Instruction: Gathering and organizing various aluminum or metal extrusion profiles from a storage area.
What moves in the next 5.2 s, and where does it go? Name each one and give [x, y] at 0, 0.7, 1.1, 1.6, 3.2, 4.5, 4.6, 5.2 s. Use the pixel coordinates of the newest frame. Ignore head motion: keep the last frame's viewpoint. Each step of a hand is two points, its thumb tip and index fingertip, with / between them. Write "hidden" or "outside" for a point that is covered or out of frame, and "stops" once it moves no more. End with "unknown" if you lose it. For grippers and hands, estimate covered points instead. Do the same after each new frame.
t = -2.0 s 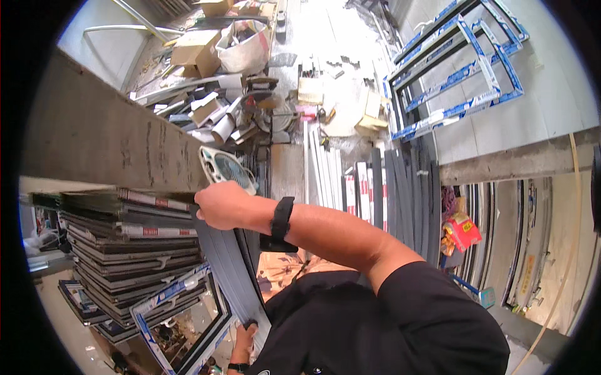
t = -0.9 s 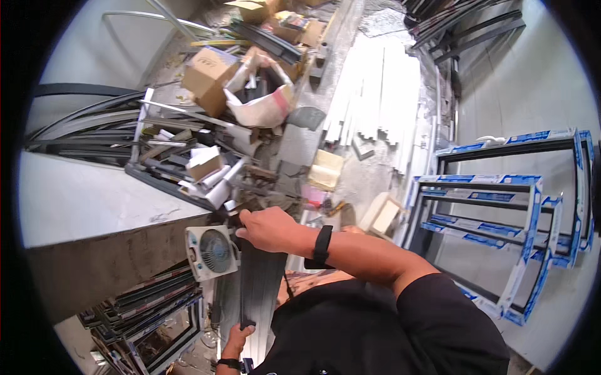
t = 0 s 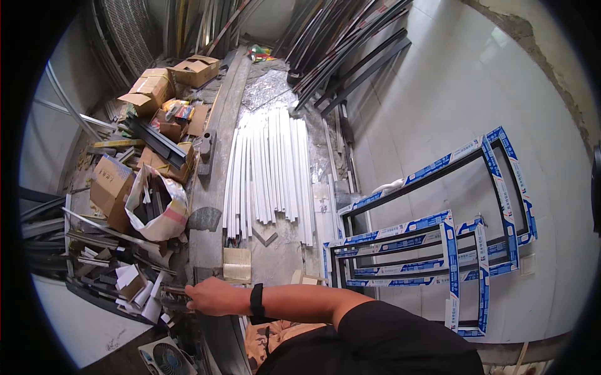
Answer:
long dark gray metal profile: [225, 347] [236, 338] [252, 302] [247, 281] [247, 298] [248, 304] stops
left hand: outside outside [260, 348]/[257, 357] [253, 323]/[249, 334] [260, 336]/[259, 337] [236, 338]/[236, 340] [231, 341]/[233, 342] [194, 300]/[193, 303]
right hand: [191, 308]/[196, 296] [201, 269]/[209, 264] [229, 227]/[232, 224] [224, 206]/[230, 204] [241, 248]/[241, 238] [283, 258]/[284, 258] [282, 256]/[282, 253] [307, 201]/[307, 202]

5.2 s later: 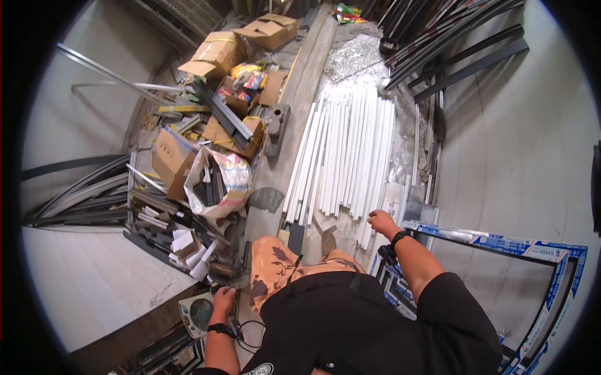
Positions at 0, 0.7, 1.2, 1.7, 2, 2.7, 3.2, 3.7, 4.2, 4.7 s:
left hand: [233, 290]/[232, 289] [228, 181]/[228, 185] [230, 99]/[230, 102] [256, 58]/[254, 63] outside/[297, 2] outside outside outside outside outside
right hand: [368, 221]/[369, 218] [355, 132]/[360, 131] [343, 69]/[347, 71] [366, 47]/[369, 50] [384, 17]/[386, 19] [401, 34]/[404, 40] [408, 21]/[410, 25] [406, 13]/[407, 17] [409, 4]/[413, 9] outside

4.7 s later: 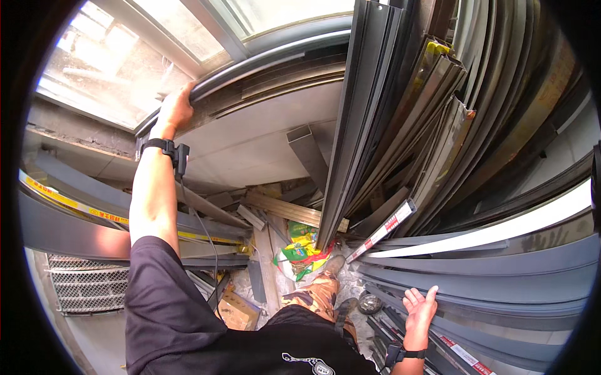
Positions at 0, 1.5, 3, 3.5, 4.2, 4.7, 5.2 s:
bunch of short gray metal profiles: [239, 70] [219, 76] [223, 71] [229, 76] [243, 65] [244, 48] [192, 28]
left hand: [184, 102]/[197, 81] [217, 82]/[217, 69] [230, 99]/[221, 85] [304, 59]/[294, 40] [321, 41]/[310, 35] [298, 31]/[288, 18] outside
right hand: [437, 287]/[424, 289] [439, 289]/[433, 294] [426, 293]/[428, 292] [424, 294]/[426, 295] [423, 296]/[426, 294] [420, 296]/[422, 295] [414, 297]/[423, 295]

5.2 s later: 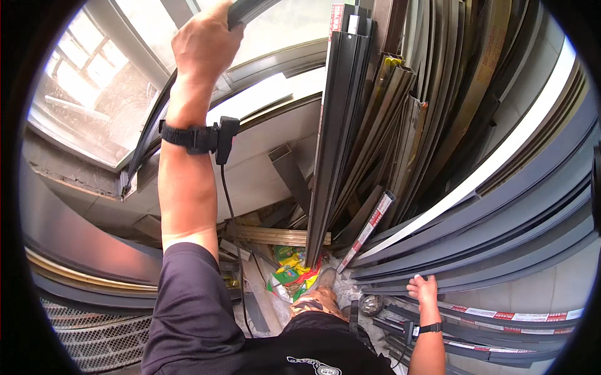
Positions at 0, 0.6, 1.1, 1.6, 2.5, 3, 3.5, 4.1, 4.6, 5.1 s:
bunch of short gray metal profiles: [193, 56] [446, 227] [468, 339] [460, 371] outside outside outside [399, 361] [369, 331] [375, 319]
left hand: [242, 23]/[232, 5] [395, 260]/[457, 253] outside outside/[483, 374] outside/[455, 361] outside/[442, 373] outside/[438, 360] [396, 361]/[419, 323] [253, 131]/[234, 109] [217, 140]/[216, 118]
right hand: [416, 277]/[423, 274] [339, 287]/[369, 230] [366, 354]/[382, 328] [415, 366]/[429, 353] outside outside/[436, 373] outside outside/[405, 347] [364, 359]/[390, 323] [364, 353]/[394, 315]

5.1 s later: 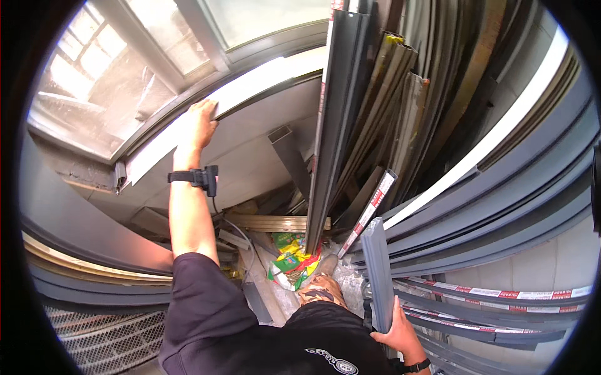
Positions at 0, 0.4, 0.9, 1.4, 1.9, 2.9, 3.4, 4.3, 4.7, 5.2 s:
bunch of short gray metal profiles: [382, 300] [378, 297] [384, 305] [387, 321] outside outside outside outside outside outside
flat white metal profile: [205, 108] [205, 108] [220, 95] [259, 112] hidden hidden hidden hidden hidden hidden
left hand: [214, 123]/[213, 101] [238, 98]/[242, 90] [265, 83]/[259, 71] [362, 240]/[367, 220] outside/[448, 352] outside outside outside outside outside
right hand: [373, 336]/[400, 296] [371, 334]/[398, 292] [372, 340]/[401, 299] [374, 354]/[408, 322] outside outside outside outside outside outside

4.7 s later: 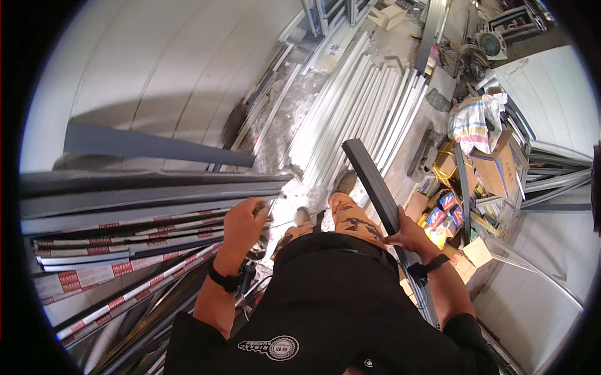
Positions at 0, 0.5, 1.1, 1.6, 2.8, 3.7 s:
bunch of short gray metal profiles: [393, 227] [427, 176] [424, 139] [428, 76] [451, 37] [426, 12]
left hand: [266, 211]/[261, 204] [295, 163]/[286, 151] [298, 67]/[296, 67] outside outside outside
right hand: [385, 242]/[402, 205] [419, 188]/[437, 162] [414, 137]/[437, 141] [418, 70]/[438, 83] [448, 28]/[455, 48] [430, 4]/[422, 22]

